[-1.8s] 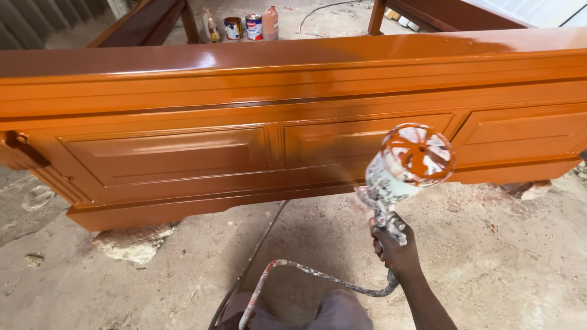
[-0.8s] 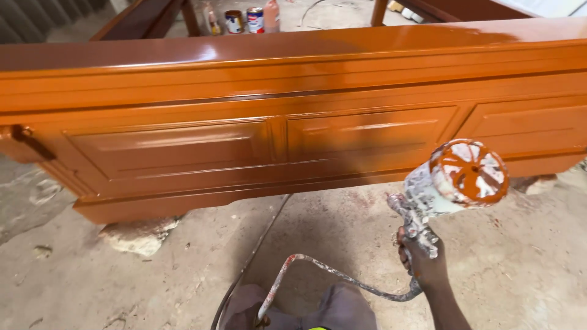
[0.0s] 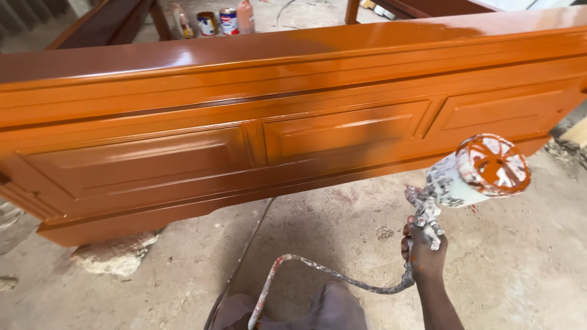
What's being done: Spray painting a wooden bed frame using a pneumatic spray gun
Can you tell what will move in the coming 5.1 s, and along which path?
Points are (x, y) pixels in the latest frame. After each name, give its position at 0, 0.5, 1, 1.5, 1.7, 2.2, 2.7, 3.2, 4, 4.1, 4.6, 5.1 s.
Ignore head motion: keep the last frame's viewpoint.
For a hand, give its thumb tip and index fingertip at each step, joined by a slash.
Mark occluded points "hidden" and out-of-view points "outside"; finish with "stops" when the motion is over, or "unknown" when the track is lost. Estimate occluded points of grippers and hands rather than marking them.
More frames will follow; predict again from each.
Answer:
paint-stained spray gun with cup: (451, 185) (453, 205) (360, 232) (414, 212) (439, 209) (479, 211) (453, 208) (408, 205) (344, 210) (351, 207) (420, 199) (476, 211)
paint-splattered air hose: (292, 259) (295, 259) (274, 269) (284, 260) (297, 256) (304, 254) (301, 262) (281, 267) (256, 274) (256, 272) (278, 264) (290, 257)
right hand: (410, 217)/(408, 229) (415, 231)/(413, 236) (342, 257)/(346, 254) (382, 237)/(382, 240) (404, 230)/(404, 238) (432, 232)/(429, 232) (416, 231)/(415, 242) (381, 237)/(380, 246) (331, 251)/(332, 255) (336, 245)/(337, 252) (388, 233)/(401, 238) (430, 235)/(448, 246)

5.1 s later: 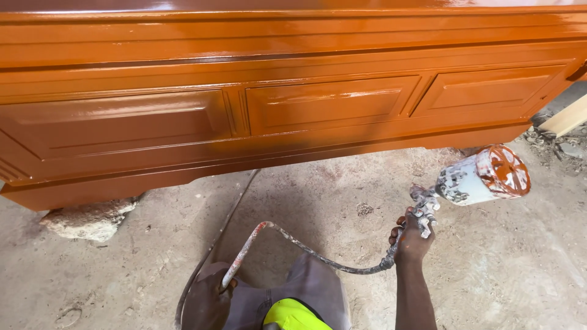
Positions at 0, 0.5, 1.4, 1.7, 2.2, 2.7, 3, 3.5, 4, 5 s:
paint-stained spray gun with cup: (453, 186) (380, 179) (293, 166) (321, 158) (374, 155) (417, 158) (378, 161) (281, 180) (344, 169) (457, 180)
paint-splattered air hose: (270, 225) (249, 232) (203, 244) (206, 238) (231, 230) (248, 226) (241, 230) (201, 246) (225, 235) (271, 232)
left hand: (231, 284)/(234, 285) (209, 287)/(220, 277) (164, 309)/(177, 295) (168, 308)/(182, 298) (189, 299)/(202, 278) (206, 291)/(215, 272) (199, 290)/(208, 270) (157, 312)/(172, 298) (182, 300)/(195, 289) (217, 288)/(223, 280)
right hand: (408, 208)/(423, 219) (354, 214)/(355, 219) (287, 213)/(304, 204) (303, 195)/(305, 204) (348, 187)/(349, 193) (383, 186)/(397, 195) (353, 194)/(354, 202) (274, 220)/(281, 223) (324, 204)/(324, 210) (415, 205)/(434, 216)

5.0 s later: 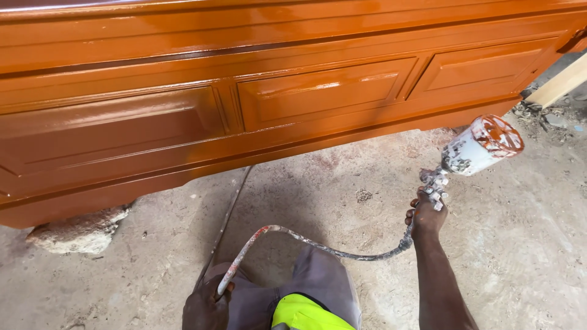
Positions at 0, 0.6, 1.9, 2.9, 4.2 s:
paint-stained spray gun with cup: (459, 162) (369, 165) (180, 219) (185, 184) (314, 143)
paint-splattered air hose: (275, 228) (246, 231) (210, 260) (201, 234) (184, 243)
left hand: (226, 291)/(231, 282) (195, 299)/(207, 287) (199, 303)/(203, 291) (165, 283)/(171, 276) (118, 323)/(130, 308)
right hand: (418, 190)/(437, 199) (351, 200)/(351, 203) (216, 252)/(235, 213) (226, 229)/(233, 212) (290, 186)/(290, 199)

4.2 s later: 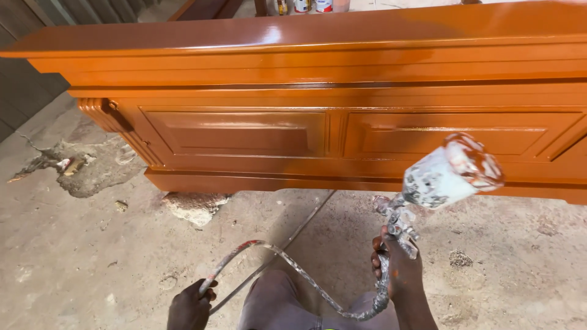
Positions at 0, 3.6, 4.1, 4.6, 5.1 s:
paint-stained spray gun with cup: (424, 190) (389, 221) (379, 232) (304, 272) (193, 279)
paint-splattered air hose: (268, 245) (241, 85) (241, 85) (241, 85) (44, 269)
left hand: (206, 294)/(217, 286) (325, 179)/(345, 179) (328, 217)/(337, 208) (245, 245)/(259, 227) (143, 321)/(160, 306)
right hand: (384, 226)/(382, 241) (343, 227)/(325, 216) unknown

